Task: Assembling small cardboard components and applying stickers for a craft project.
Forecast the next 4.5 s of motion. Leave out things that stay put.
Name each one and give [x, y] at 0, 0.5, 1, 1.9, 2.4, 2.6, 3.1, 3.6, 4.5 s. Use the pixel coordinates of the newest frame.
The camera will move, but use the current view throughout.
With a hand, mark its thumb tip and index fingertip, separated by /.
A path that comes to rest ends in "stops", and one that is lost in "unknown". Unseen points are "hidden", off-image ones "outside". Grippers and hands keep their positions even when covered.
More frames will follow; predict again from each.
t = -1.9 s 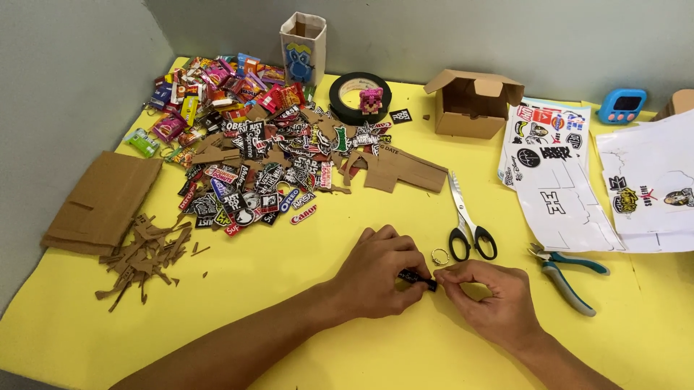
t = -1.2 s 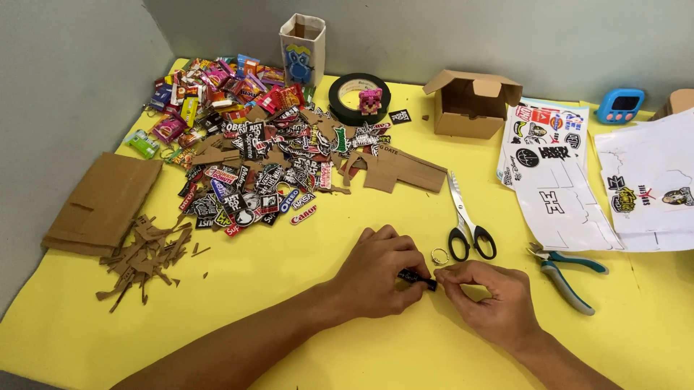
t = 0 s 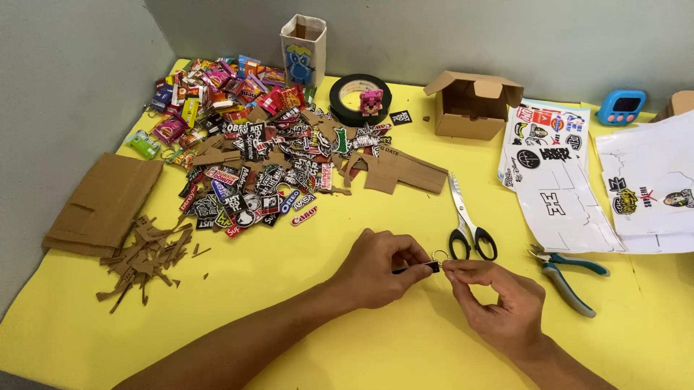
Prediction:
left hand: [430, 269]/[424, 268] [431, 270]/[424, 268] [425, 261]/[421, 260] [431, 251]/[425, 257] [429, 252]/[424, 259] [431, 252]/[426, 255] [429, 251]/[426, 258] [430, 252]/[426, 260] [435, 253]/[428, 260]
right hand: [450, 274]/[459, 280] [451, 274]/[457, 280] [441, 266]/[453, 275] [448, 258]/[452, 268] [448, 262]/[449, 271] [449, 258]/[454, 268] [446, 262]/[449, 270] [443, 266]/[445, 272] [449, 262]/[445, 268]

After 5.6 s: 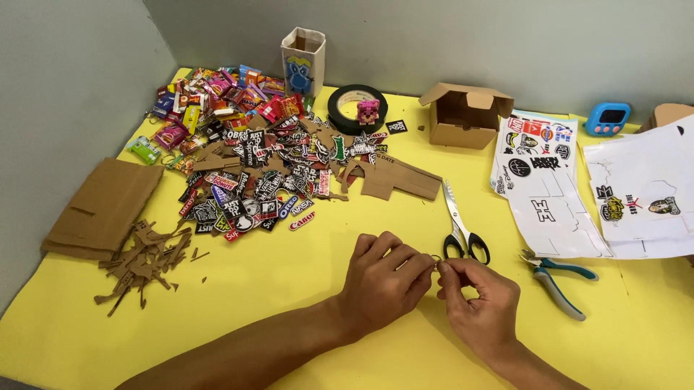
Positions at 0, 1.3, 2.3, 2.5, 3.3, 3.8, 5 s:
small black cardboard sticker tag: hidden [412, 254] [417, 277] [418, 278] [418, 279] [417, 280] [410, 269]
thin metal eye pin: hidden [447, 264] [439, 271] [437, 274] [434, 279] [433, 280] [433, 271]
left hand: [429, 258]/[426, 266] [424, 253]/[423, 248] [424, 285]/[426, 270] [425, 285]/[427, 278] [422, 285]/[425, 279] [421, 286]/[425, 279] [421, 267]/[417, 266]
right hand: [445, 266]/[441, 273] [452, 262]/[459, 272] [444, 276]/[448, 268] [442, 277]/[443, 274] [440, 280]/[443, 280] [437, 279]/[442, 284] [439, 275]/[444, 278]

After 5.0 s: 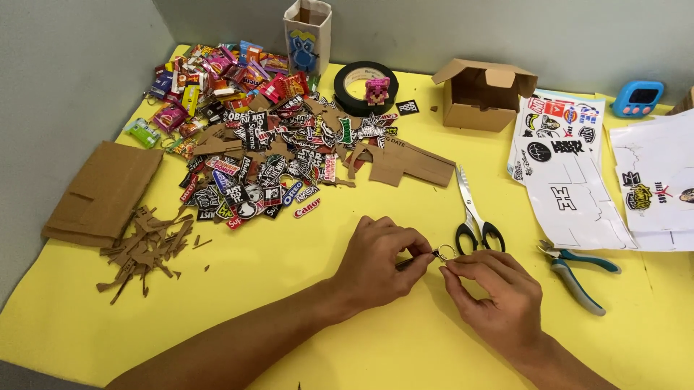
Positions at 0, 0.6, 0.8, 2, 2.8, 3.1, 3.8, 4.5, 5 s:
small black cardboard sticker tag: [418, 259] [416, 263] [416, 264] [418, 264] [417, 266] [418, 264] [419, 265] [405, 231] [405, 244]
thin metal eye pin: [442, 261] [440, 260] [442, 259] [446, 258] [445, 259] [445, 259] [446, 258] [429, 272] [428, 283]
left hand: [429, 257]/[425, 256] [434, 255]/[429, 259] [434, 254]/[429, 259] [436, 253]/[432, 256] [437, 255]/[433, 260] [435, 256]/[432, 260] [438, 255]/[432, 259] [415, 227]/[417, 224] [410, 235]/[412, 241]
right hand: [448, 265]/[454, 269] [447, 264]/[448, 271] [450, 258]/[454, 270] [457, 257]/[456, 264] [456, 258]/[455, 264] [453, 260]/[454, 269] [457, 257]/[457, 266] [443, 274]/[439, 270] [455, 262]/[451, 251]

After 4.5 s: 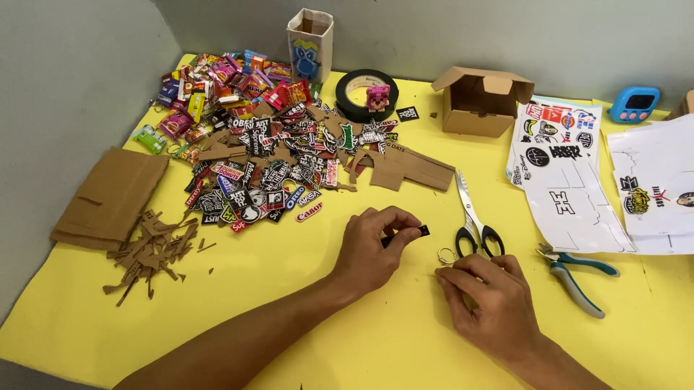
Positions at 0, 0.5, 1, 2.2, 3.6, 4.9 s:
small black cardboard sticker tag: [406, 235] [406, 248] [406, 251] [414, 256] [406, 251] [415, 258]
metal key ring: [446, 256] [446, 256] [448, 254] [450, 252] [450, 258] [445, 271]
left hand: [416, 231]/[418, 228] [411, 239]/[413, 245] [413, 238]/[417, 232] [432, 262]/[449, 224] [434, 244]/[429, 208] [443, 261]/[449, 228]
right hand: [443, 277]/[439, 273] [456, 265]/[451, 255] [459, 260]/[458, 256] [464, 249]/[464, 260] [463, 263]/[461, 265] [455, 262]/[455, 262]

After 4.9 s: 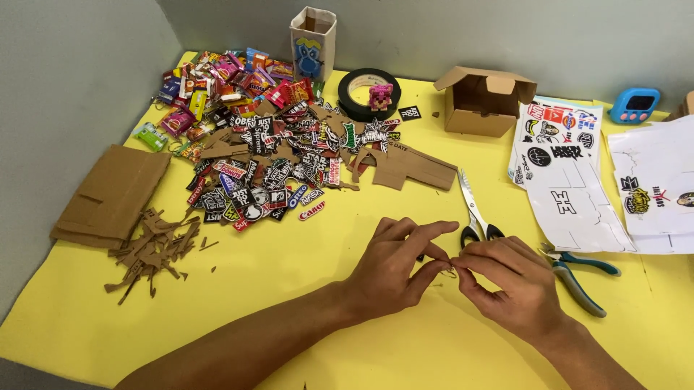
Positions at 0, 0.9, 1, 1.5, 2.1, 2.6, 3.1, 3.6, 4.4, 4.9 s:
left hand: [446, 260]/[453, 227] [446, 269]/[459, 231] [447, 269]/[460, 234] [449, 264]/[450, 259] [445, 262]/[448, 262] [452, 264]/[452, 263] [451, 265]/[447, 266] [448, 263]/[448, 260] [453, 270]/[454, 266] [453, 260]/[447, 261]

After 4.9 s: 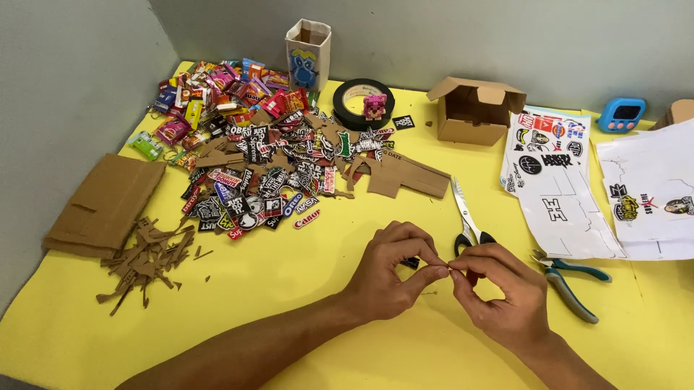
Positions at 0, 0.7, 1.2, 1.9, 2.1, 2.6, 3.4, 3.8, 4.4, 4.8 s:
metal key ring: [448, 268] [448, 273] [441, 275] [442, 274] [439, 267] [431, 249] [434, 253] [435, 254] stops
teal-handled pliers: [565, 276] [565, 276] [565, 276] [565, 276] [559, 275] [547, 272] [472, 274] stops
left hand: [447, 269]/[441, 269] [446, 269]/[444, 276] [443, 272]/[444, 270] [435, 273]/[438, 272] [424, 260]/[426, 260] [426, 249]/[426, 253] [425, 251]/[426, 254] [424, 252]/[426, 255] [428, 253]/[430, 258] [430, 254]/[431, 260]
right hand: [454, 269]/[454, 264] [455, 271]/[457, 271] [453, 269]/[456, 273] [449, 272]/[451, 272] [508, 247]/[507, 242] [543, 294]/[565, 272] [461, 276]/[472, 249] [449, 280]/[470, 248] [456, 277]/[474, 252] [459, 278]/[474, 259]

